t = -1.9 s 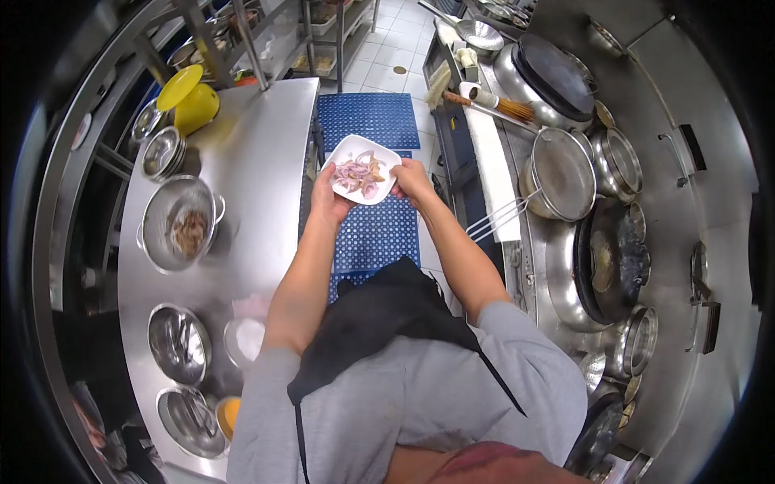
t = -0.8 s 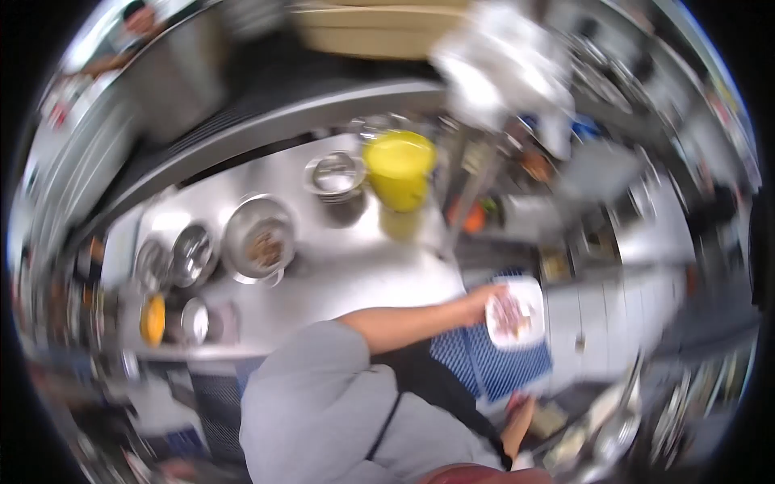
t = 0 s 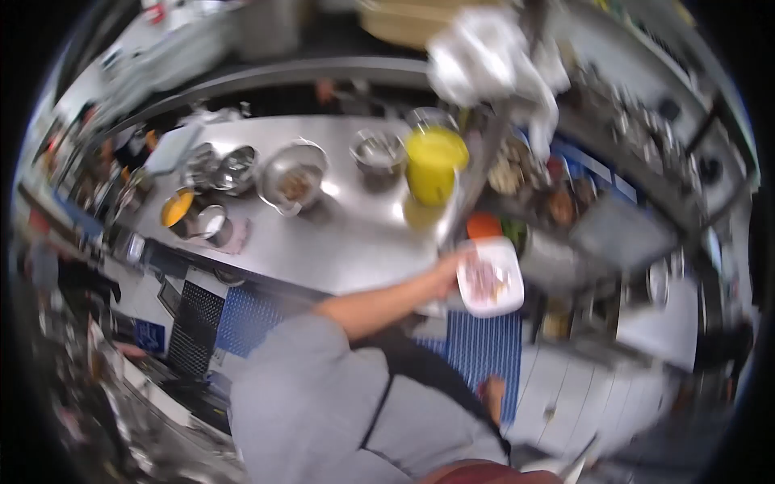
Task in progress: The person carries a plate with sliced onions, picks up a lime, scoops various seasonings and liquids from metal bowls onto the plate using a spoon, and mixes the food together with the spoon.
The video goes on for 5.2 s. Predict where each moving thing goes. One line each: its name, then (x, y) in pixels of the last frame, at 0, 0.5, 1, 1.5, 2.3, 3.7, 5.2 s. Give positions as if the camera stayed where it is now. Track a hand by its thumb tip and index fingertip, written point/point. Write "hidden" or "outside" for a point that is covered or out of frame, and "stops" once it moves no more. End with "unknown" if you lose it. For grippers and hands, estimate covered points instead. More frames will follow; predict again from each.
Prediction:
white square plate with sliced onions: (489, 277) (497, 267) (516, 282) (579, 336) (650, 378) (652, 464) outside
left hand: (476, 254)/(483, 256) (480, 242)/(493, 249) (509, 255)/(517, 266) (584, 312)/(584, 324) (662, 357)/(656, 368) (665, 458)/(656, 464) outside
right hand: (490, 374)/(485, 378) (476, 399)/(473, 402) (482, 430)/(473, 428) (487, 444)/(478, 434) (606, 436)/(609, 440) outside outside

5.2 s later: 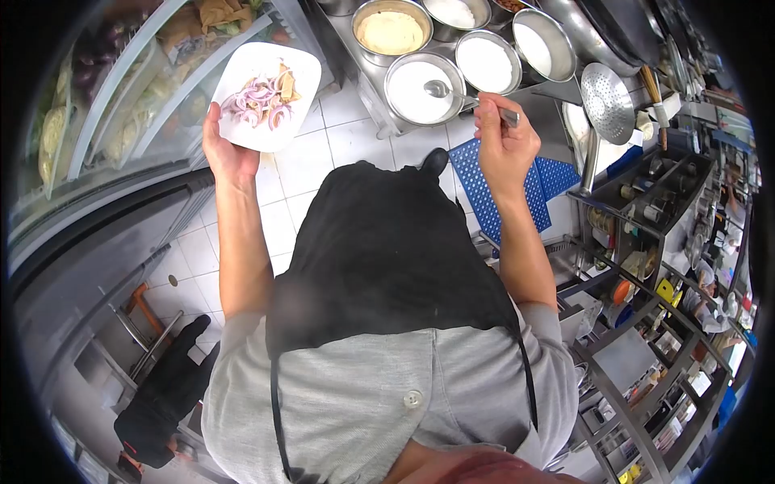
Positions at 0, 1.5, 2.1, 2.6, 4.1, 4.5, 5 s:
white square plate with sliced onions: (265, 97) (290, 95) (284, 101) (347, 102) (269, 110) (263, 115) (264, 118)
long metal spoon: (470, 100) (464, 106) (464, 98) (508, 93) (512, 70) (496, 78) (456, 91)
left hand: (212, 105)/(237, 88) (228, 96)/(261, 81) (225, 103)/(254, 88) (284, 82)/(320, 78) (207, 114)/(244, 93) (204, 123)/(236, 102) (207, 124)/(237, 105)
right hand: (485, 103)/(485, 99) (486, 100)/(481, 97) (509, 90)/(498, 88) (545, 103)/(537, 94) (497, 122)/(496, 121) (493, 78)/(489, 71) (475, 87)/(469, 86)

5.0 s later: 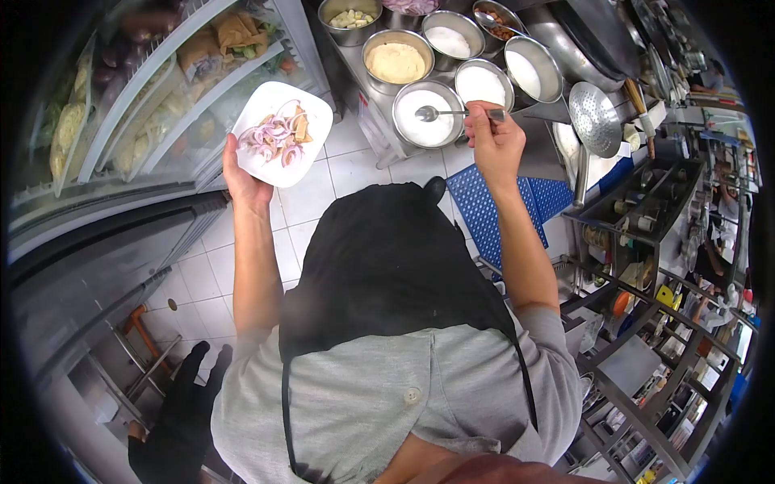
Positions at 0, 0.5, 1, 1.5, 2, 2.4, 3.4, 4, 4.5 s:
white square plate with sliced onions: (281, 134) (302, 130) (356, 130) (339, 141) (491, 184) (559, 219) (522, 157) (458, 151) (515, 349)
long metal spoon: (458, 113) (471, 109) (516, 95) (498, 81) stops
left hand: (228, 135)/(255, 121) (248, 125)/(277, 114) (302, 106)/(334, 104) (282, 116)/(323, 114) (480, 134)/(491, 150) (567, 185)/(565, 195) (502, 111)/(518, 123) (443, 88)/(463, 112) (500, 211)/(490, 210)
right hand: (474, 108)/(469, 107) (507, 101)/(494, 101) (533, 87)/(526, 90) (522, 116)/(523, 113) (538, 211)/(523, 193) (575, 251)/(573, 228) (558, 190)/(548, 171) (466, 200)/(471, 166) (489, 368)/(501, 363)

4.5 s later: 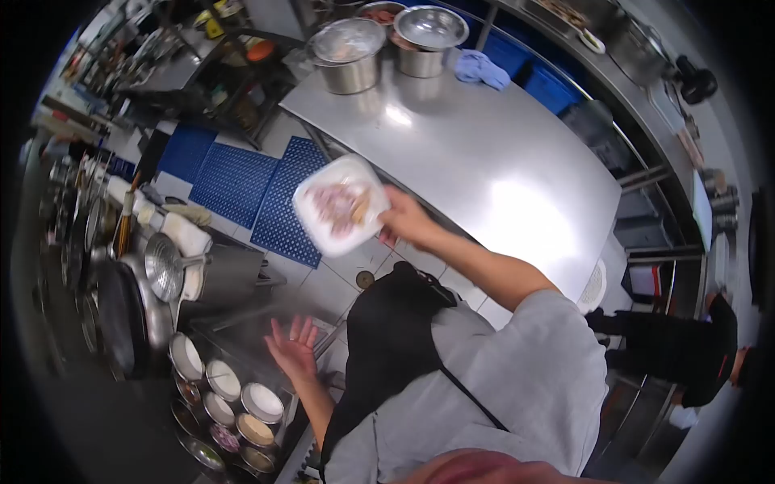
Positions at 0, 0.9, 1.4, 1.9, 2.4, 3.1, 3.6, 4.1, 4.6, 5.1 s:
white square plate with sliced onions: (341, 204) (487, 166) stops
left hand: (264, 336)/(274, 317) (400, 293)/(406, 285) (561, 271)/(560, 247) (562, 267)/(562, 244) (558, 266)/(558, 244) (558, 267)/(561, 248) (553, 267)/(554, 247) (559, 271)/(557, 249) (555, 269)/(558, 247) (604, 248)/(602, 226)
right hand: (380, 216)/(369, 197) (535, 331)/(527, 354) (566, 363)/(565, 373) (581, 341)/(587, 344) (579, 336)/(582, 341) (577, 327)/(576, 334) (581, 336)/(579, 348) (579, 320)/(580, 327) (573, 325)/(573, 326) (593, 353)/(586, 360)

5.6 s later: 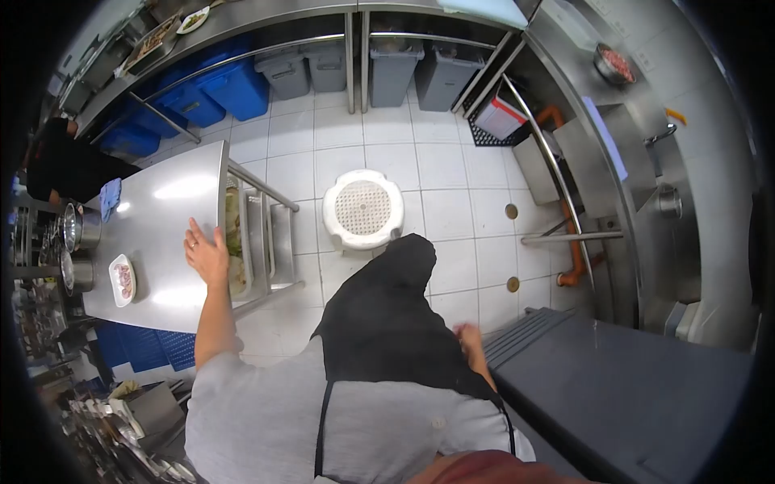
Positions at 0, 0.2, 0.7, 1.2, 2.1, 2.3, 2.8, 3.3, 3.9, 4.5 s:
left hand: (216, 230)/(190, 221) (210, 231)/(188, 221) (219, 208)/(193, 214) (212, 192)/(191, 219) (218, 144)/(200, 176) (200, 158)/(195, 187) (138, 127)/(129, 137) (102, 132)/(98, 139) (65, 180)/(67, 183) (55, 183)/(56, 187)
right hand: (460, 325)/(453, 330) (461, 343)/(459, 346) (510, 175)/(506, 177) (502, 158)/(499, 159) (313, 59)/(315, 65) (278, 67)/(282, 72) (141, 55)/(143, 57) (86, 99)/(89, 97) (79, 148)/(84, 147) (56, 152)/(57, 151)

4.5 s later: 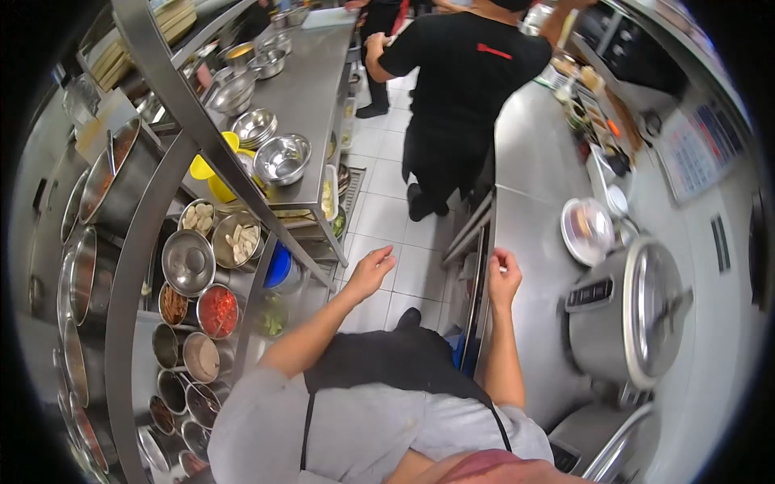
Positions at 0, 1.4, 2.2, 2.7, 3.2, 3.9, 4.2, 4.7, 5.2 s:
left hand: (392, 260)/(389, 246) (475, 106)/(486, 107) (473, 110)/(487, 108) (426, 101)/(436, 110) (374, 132)/(376, 135) (360, 123)/(360, 126) (365, 72)/(363, 72) (356, 40)/(354, 32) (358, 39)/(356, 34)
right hand: (494, 255)/(496, 252) (505, 112)/(513, 115) (504, 122)/(515, 124) (505, 119)/(515, 121) (405, 121)/(409, 121) (415, 116)/(418, 119) (413, 120)/(416, 125) (438, 107)/(439, 111) (479, 58)/(475, 60)

